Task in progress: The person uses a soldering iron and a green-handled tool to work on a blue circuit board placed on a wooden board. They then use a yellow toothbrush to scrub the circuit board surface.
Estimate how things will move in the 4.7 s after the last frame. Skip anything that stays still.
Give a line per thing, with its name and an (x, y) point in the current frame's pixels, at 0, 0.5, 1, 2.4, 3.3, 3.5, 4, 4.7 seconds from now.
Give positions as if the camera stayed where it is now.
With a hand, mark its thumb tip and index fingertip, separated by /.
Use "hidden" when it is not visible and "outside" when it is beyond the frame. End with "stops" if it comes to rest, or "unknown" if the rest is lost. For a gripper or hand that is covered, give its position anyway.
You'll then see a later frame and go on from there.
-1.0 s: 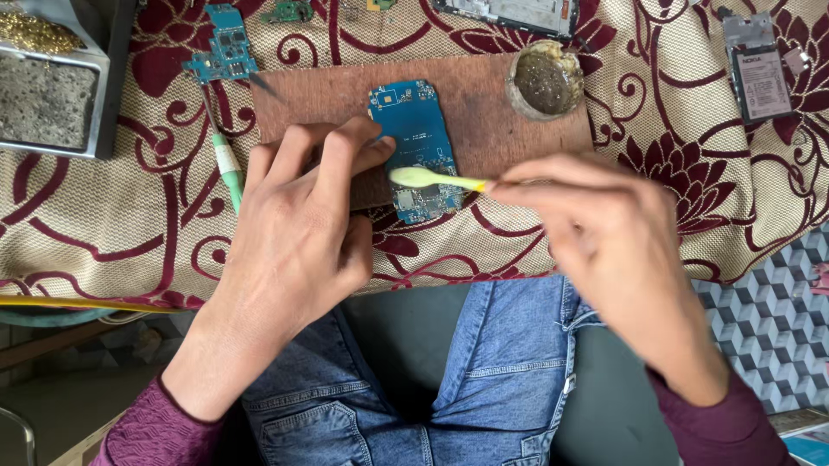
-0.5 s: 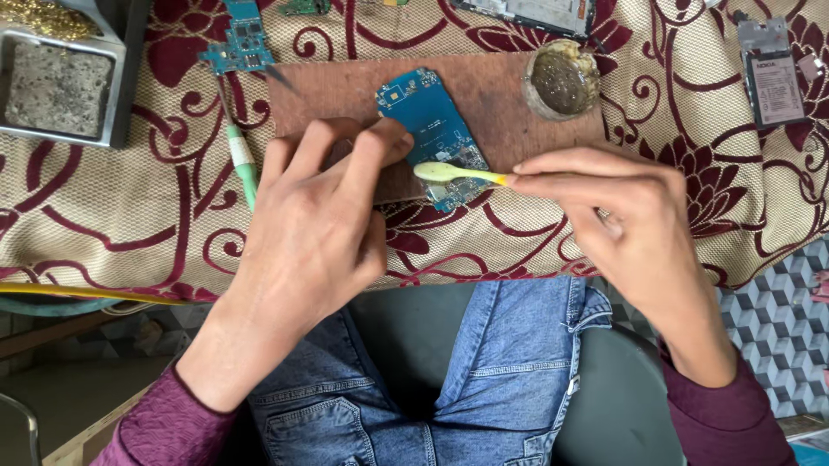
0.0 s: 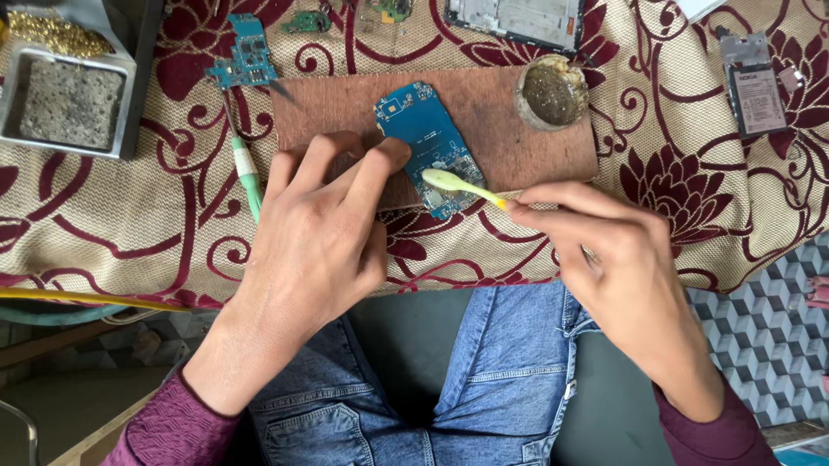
large blue circuit board: (430, 149) (421, 174) (334, 1) (337, 23) stops
yellow and green toothbrush: (500, 202) (641, 109) (616, 114) (632, 102) (632, 94) (647, 100) stops
small L-shaped blue circuit board: (246, 58) (246, 58) hidden (301, 49) (425, 129) (440, 124) (446, 125) (441, 155)
left hand: (365, 220)/(395, 149) (394, 231)/(418, 192) (315, 53)/(329, 23) (283, 85)/(277, 2) (432, 223)/(418, 142) (438, 219)/(422, 141) (433, 190)/(431, 143) (435, 193)/(427, 178)
right hand: (571, 231)/(529, 212) (669, 147)/(656, 128) (633, 142)/(626, 128) (617, 141)/(636, 112) (624, 135)/(640, 110) (638, 142)/(649, 122) (123, 117)/outside outside

